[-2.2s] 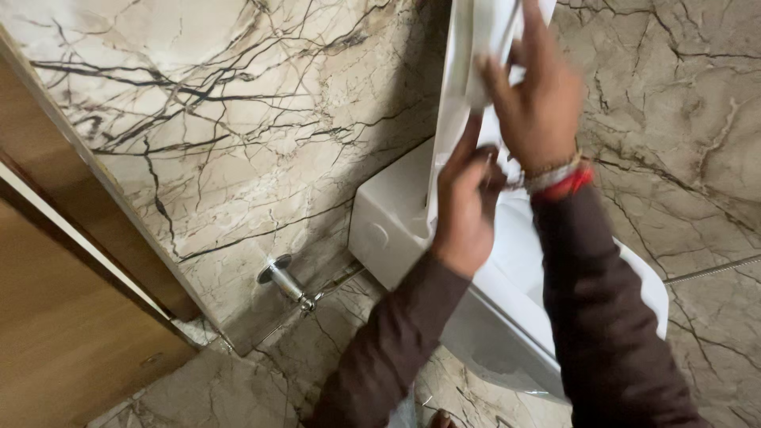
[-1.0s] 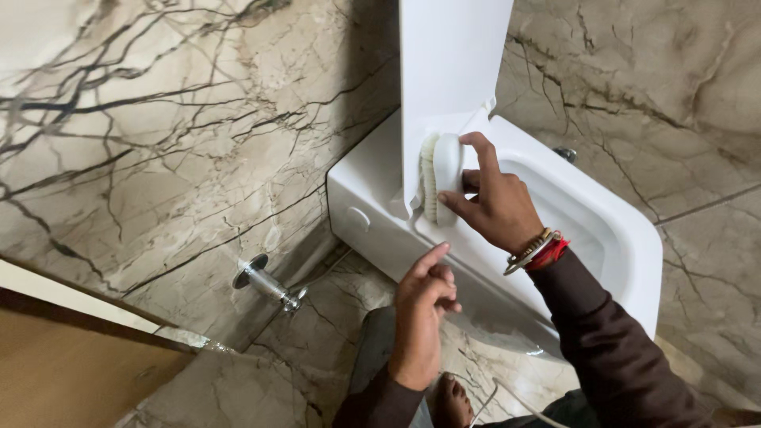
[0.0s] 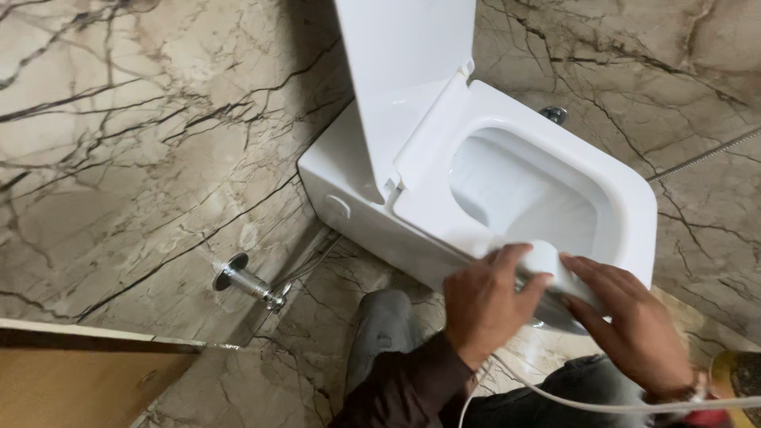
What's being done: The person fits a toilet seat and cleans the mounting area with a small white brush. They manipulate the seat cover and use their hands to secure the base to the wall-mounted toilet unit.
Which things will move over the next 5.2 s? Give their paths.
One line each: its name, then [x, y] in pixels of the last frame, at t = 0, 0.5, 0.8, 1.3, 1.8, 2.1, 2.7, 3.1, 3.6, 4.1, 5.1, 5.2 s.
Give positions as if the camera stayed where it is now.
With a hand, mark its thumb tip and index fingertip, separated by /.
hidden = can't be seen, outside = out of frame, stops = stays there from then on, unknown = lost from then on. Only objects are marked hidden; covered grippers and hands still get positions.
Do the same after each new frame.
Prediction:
small white scrub brush: [555, 271] [489, 253] [623, 322] [593, 300] [650, 348] [540, 277] [598, 319] [497, 245] [527, 266] [684, 364] [582, 308] [584, 313]
left hand: [548, 274]/[532, 246] [483, 257]/[468, 233] [621, 337]/[611, 301] [578, 301]/[577, 279] [631, 355]/[624, 323] [528, 283]/[520, 262] [581, 343]/[579, 300] [488, 249]/[474, 235] [512, 265]/[506, 257] [655, 381]/[661, 350] [576, 300]/[558, 289] [576, 307]/[555, 296]
right hand: [562, 301]/[565, 257] [488, 279]/[500, 242] [625, 350]/[643, 312] [589, 331]/[611, 308] [648, 372]/[660, 351] [561, 304]/[561, 285] [613, 341]/[613, 322] [517, 277]/[514, 253] [550, 299]/[547, 276] [702, 394]/[704, 369] [602, 354]/[606, 324] [605, 354]/[609, 326]

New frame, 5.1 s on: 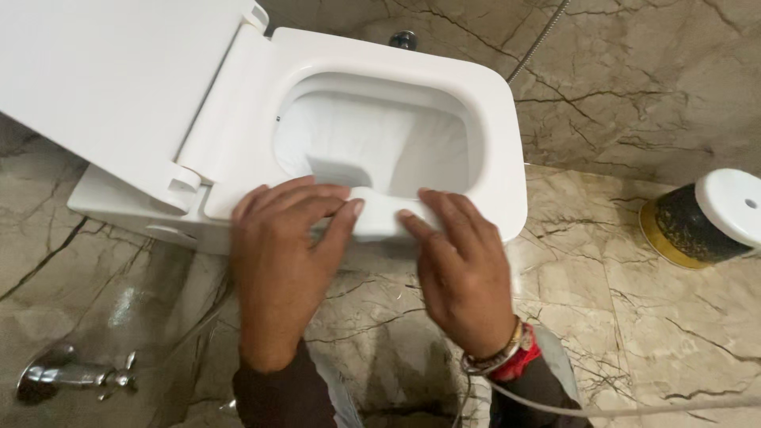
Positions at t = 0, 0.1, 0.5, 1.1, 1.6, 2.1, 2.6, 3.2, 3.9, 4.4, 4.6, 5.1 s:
small white scrub brush: [383, 214] [385, 219] [457, 216] [289, 200] [222, 185] [402, 204] [392, 215] [216, 218] [206, 223] [296, 237] [217, 222] [375, 241]
left hand: [364, 210]/[352, 207] [367, 217]/[351, 216] [433, 255]/[429, 212] [261, 191]/[254, 196] [208, 195]/[189, 188] [376, 228]/[369, 208] [378, 221]/[356, 220] [202, 249]/[190, 251] [200, 262]/[204, 257] [277, 254]/[280, 243] [198, 244]/[210, 256] [353, 260]/[334, 260]
right hand: [429, 251]/[413, 218] [429, 248]/[413, 219] [492, 237]/[479, 204] [328, 228]/[299, 197] [273, 211]/[237, 182] [438, 235]/[422, 202] [418, 244]/[400, 210] [261, 245]/[238, 233] [255, 254]/[231, 243] [322, 265]/[313, 257] [257, 250]/[236, 239] [395, 275]/[385, 260]

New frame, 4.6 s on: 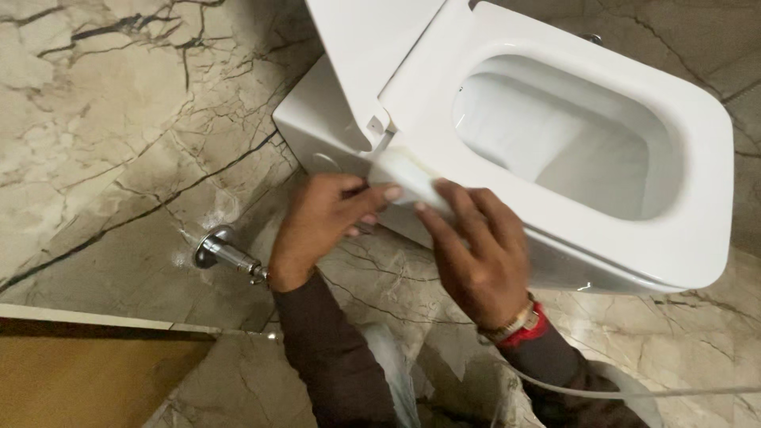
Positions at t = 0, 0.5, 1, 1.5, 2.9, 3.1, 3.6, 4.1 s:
small white scrub brush: [410, 181] [546, 257] [425, 177] [661, 301] [644, 286] [527, 226] [711, 316] [627, 277]
left hand: [393, 196]/[384, 208] [519, 266]/[486, 257] [407, 180]/[399, 193] [655, 314]/[596, 294] [615, 294]/[612, 280] [497, 238]/[484, 215] [688, 331]/[655, 288] [587, 284]/[578, 250]
right hand: [431, 220]/[425, 204] [553, 299]/[557, 281] [452, 224]/[443, 200] [680, 345]/[686, 324] [651, 316]/[676, 305] [545, 265]/[550, 248] [728, 347]/[749, 333] [629, 311]/[647, 287]

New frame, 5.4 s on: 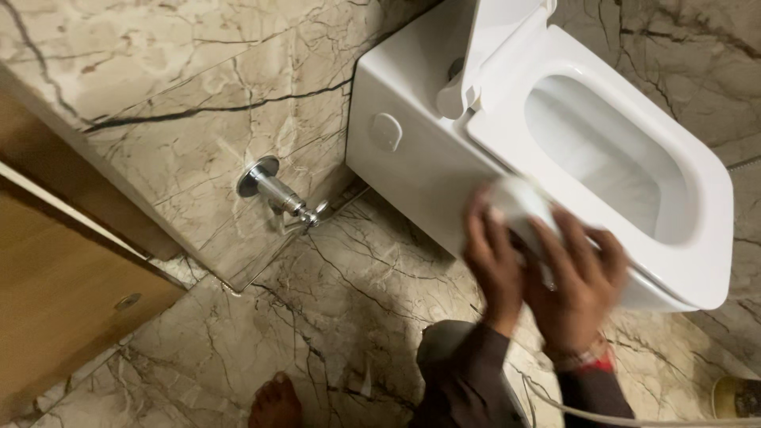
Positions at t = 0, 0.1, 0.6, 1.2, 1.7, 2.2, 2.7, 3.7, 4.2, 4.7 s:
small white scrub brush: [523, 208] [471, 171] [583, 249] [460, 158] [556, 232] [422, 149] [378, 128] [369, 147] [379, 102] [354, 186]
left hand: [491, 213]/[484, 186] [440, 178]/[431, 155] [545, 240]/[549, 214] [430, 162]/[424, 138] [520, 222]/[519, 196] [400, 153]/[376, 135] [364, 127]/[325, 110] [362, 154]/[330, 144] [385, 115]/[332, 92] [351, 184]/[324, 175]
right hand: [521, 245]/[538, 222] [469, 209]/[485, 179] [580, 284]/[601, 266] [468, 203]/[474, 163] [553, 268]/[569, 247] [448, 209]/[449, 179] [406, 165]/[413, 129] [398, 186]/[391, 156] [415, 157]/[414, 121] [375, 207]/[367, 183]

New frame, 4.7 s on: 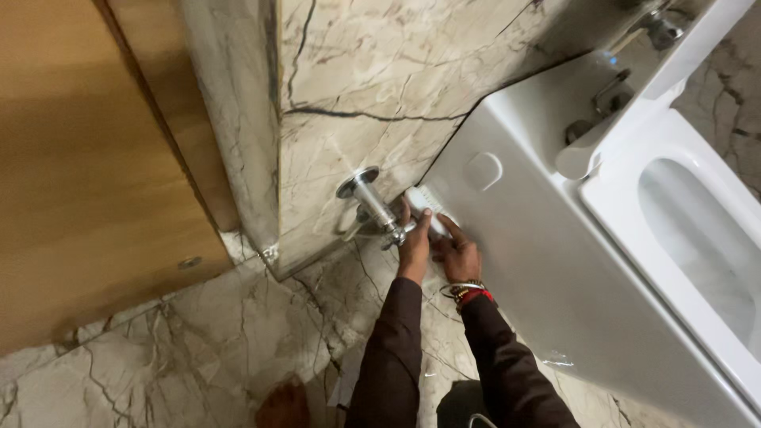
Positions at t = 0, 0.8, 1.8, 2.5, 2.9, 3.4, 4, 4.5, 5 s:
small white scrub brush: [428, 210] [434, 217] [557, 198] [581, 234] [481, 272] [590, 279] [616, 293] [516, 307] [630, 308]
left hand: [428, 207]/[402, 191] [443, 207]/[412, 192] [557, 217]/[506, 178] [596, 257]/[537, 206] [488, 274]/[450, 254] [607, 295]/[544, 250] [625, 318]/[568, 268] [519, 308]/[483, 288] [649, 337]/[607, 281]
right hand: [442, 236]/[441, 211] [451, 242]/[451, 218] [571, 262]/[586, 237] [594, 296]/[611, 270] [495, 301]/[498, 280] [598, 327]/[621, 301] [631, 352]/[652, 327] [525, 336]/[534, 310] [620, 359]/[655, 338]

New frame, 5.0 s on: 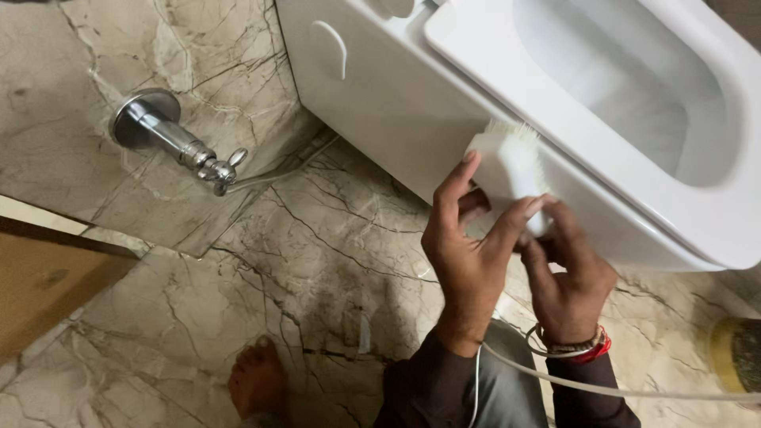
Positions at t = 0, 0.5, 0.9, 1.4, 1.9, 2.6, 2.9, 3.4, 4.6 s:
small white scrub brush: [511, 174] [515, 214] [526, 244] [560, 273] [544, 278] [525, 268] [495, 270] [493, 263] [497, 239]
left hand: [530, 202]/[470, 153] [518, 242]/[492, 195] [495, 253]/[496, 220] [524, 293]/[515, 265] [511, 294]/[491, 271] [488, 283]/[476, 266] [474, 283]/[468, 263] [474, 279]/[459, 261] [474, 257]/[452, 240]
right hand: [522, 232]/[550, 195] [503, 250]/[530, 229] [503, 271]/[529, 252] [540, 300]/[557, 283] [530, 302]/[534, 289] [514, 296]/[523, 287] [484, 288]/[495, 278] [488, 287]/[504, 279] [493, 265]/[503, 253]

